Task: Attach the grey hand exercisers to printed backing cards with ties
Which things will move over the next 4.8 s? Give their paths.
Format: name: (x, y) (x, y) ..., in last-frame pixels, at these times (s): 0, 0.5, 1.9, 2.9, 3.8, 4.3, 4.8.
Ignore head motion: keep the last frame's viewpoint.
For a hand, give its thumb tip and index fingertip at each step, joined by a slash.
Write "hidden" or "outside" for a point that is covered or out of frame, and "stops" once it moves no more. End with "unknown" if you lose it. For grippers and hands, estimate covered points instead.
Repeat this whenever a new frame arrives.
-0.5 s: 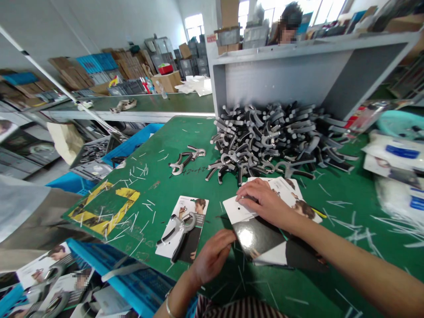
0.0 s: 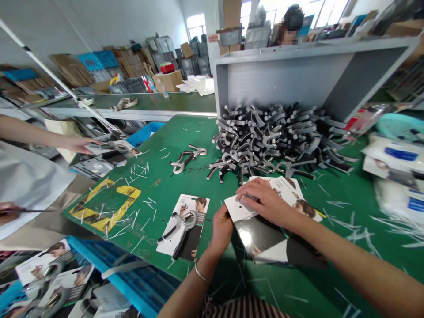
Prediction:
printed backing card: (257, 228) (256, 228) (280, 218) stops
grey hand exerciser: hidden hidden (307, 184) (280, 215) (283, 219) stops
left hand: (241, 213)/(242, 205) (241, 212)/(240, 205) (236, 206)/(233, 195) (254, 204)/(260, 197) (278, 200)/(281, 201) (279, 201)/(281, 203) (288, 206)/(287, 211)
right hand: (241, 200)/(237, 201) (240, 210)/(241, 206) (323, 187)/(321, 183) (297, 222)/(296, 212) (283, 212)/(282, 219) (281, 212)/(281, 217) (283, 204)/(277, 193)

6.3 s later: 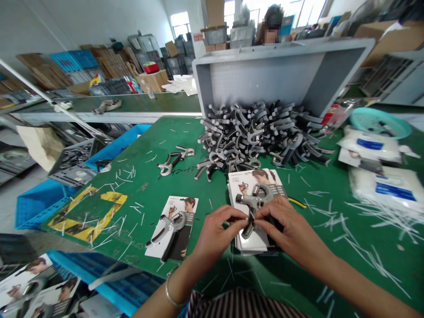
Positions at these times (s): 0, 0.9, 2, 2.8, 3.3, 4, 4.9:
printed backing card: (258, 210) (258, 210) (258, 210) (252, 192) (260, 186) (255, 191) (231, 166)
grey hand exerciser: (257, 205) (258, 204) (260, 207) (253, 190) (263, 188) (258, 188) (234, 161)
yellow-handled cutting pliers: (295, 202) (295, 202) (295, 202) (312, 204) (303, 220) (292, 211) (274, 242)
left hand: (246, 222)/(248, 221) (249, 227)/(252, 228) (241, 218)/(229, 195) (242, 192)/(233, 173) (253, 194)/(248, 163) (249, 192)/(241, 168) (225, 174)/(209, 162)
right hand: (257, 221)/(257, 222) (255, 226)/(258, 230) (299, 208)/(300, 194) (319, 214)/(296, 214) (318, 228)/(293, 230) (291, 219)/(283, 225) (282, 253)/(252, 249)

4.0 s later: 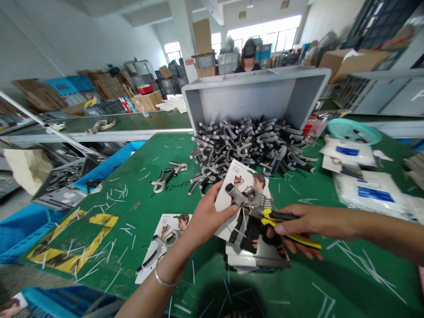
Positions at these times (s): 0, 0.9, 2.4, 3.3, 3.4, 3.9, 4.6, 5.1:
printed backing card: (242, 206) (218, 183) (161, 249) (125, 248) stops
grey hand exerciser: (243, 203) (220, 180) (156, 246) (127, 241) stops
yellow-handled cutting pliers: (278, 223) (261, 256) (283, 218) (284, 213) stops
grey hand exerciser: hidden hidden hidden (197, 181) (196, 184) (179, 195) (174, 198) (174, 198)
grey hand exerciser: hidden hidden hidden (207, 178) (207, 179) (195, 198) stops
white zip tie: hidden hidden hidden hidden hidden hidden (318, 252) (272, 208)
left hand: (237, 207)/(229, 183) (213, 191)/(199, 180) (185, 248)/(182, 227) (208, 185)/(199, 177) (205, 189)/(196, 181) (184, 202)/(177, 195) (257, 229)/(269, 216) (245, 227)/(247, 222)
right hand: (275, 231)/(272, 237) (267, 268)/(242, 266) (278, 222)/(280, 217) (328, 225)/(321, 218) (343, 221)/(336, 217) (331, 206)/(334, 209) (275, 216)/(271, 216) (261, 219)/(258, 223)

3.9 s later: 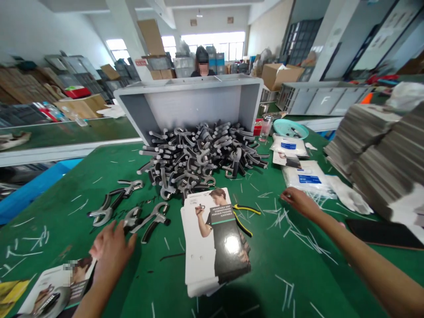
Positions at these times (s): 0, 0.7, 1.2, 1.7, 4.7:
printed backing card: (216, 236) (216, 236) (216, 236) (197, 240) (186, 242)
white zip tie: hidden (261, 261) (223, 219) (206, 232) (172, 235)
left hand: (136, 229)/(127, 222) (207, 250)/(217, 232) (198, 248)/(199, 242) (168, 249)/(168, 240) (165, 253)/(166, 254)
right hand: (281, 196)/(284, 198) (223, 231)/(221, 230) (211, 236)/(211, 239) (198, 243)/(195, 246) (177, 233)/(168, 238)

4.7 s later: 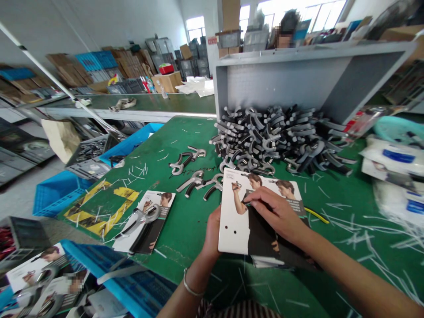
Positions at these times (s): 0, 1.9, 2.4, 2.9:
printed backing card: (250, 215) hidden hidden (261, 225)
white zip tie: hidden hidden (420, 209) (335, 169)
right hand: (255, 202)/(247, 204) (386, 224)/(389, 217) (411, 209)/(412, 203) (314, 172)/(311, 174)

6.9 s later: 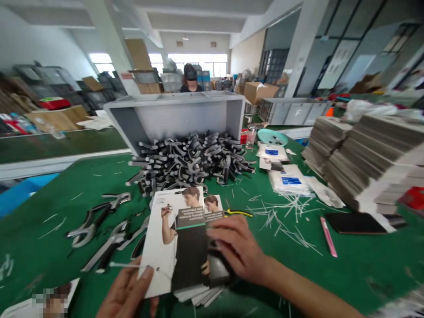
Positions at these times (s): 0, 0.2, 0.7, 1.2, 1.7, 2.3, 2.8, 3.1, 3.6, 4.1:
printed backing card: (176, 240) (198, 243) (207, 241) (199, 243) stops
grey hand exerciser: hidden hidden (227, 174) (210, 196) (199, 234) (200, 242) (203, 243) (203, 241) (204, 244) (203, 249)
white zip tie: (136, 267) (173, 267) (186, 270) (186, 270) (186, 270) hidden hidden hidden hidden hidden
left hand: (162, 265)/(154, 251) (183, 265)/(175, 251) (186, 274)/(181, 255) (157, 234)/(156, 213) (179, 238)/(183, 232) (196, 224)/(198, 225) (195, 226)/(198, 226) (198, 227)/(200, 227) (197, 232)/(202, 229) (197, 231)/(197, 234)
right hand: (220, 238)/(209, 228) (249, 208)/(242, 208) (228, 171)/(225, 173) (219, 196)/(210, 187) (230, 235)/(209, 229) (198, 238)/(200, 236) (201, 234)/(202, 239) (200, 235)/(202, 240) (200, 231)/(201, 237) (199, 235)/(202, 240)

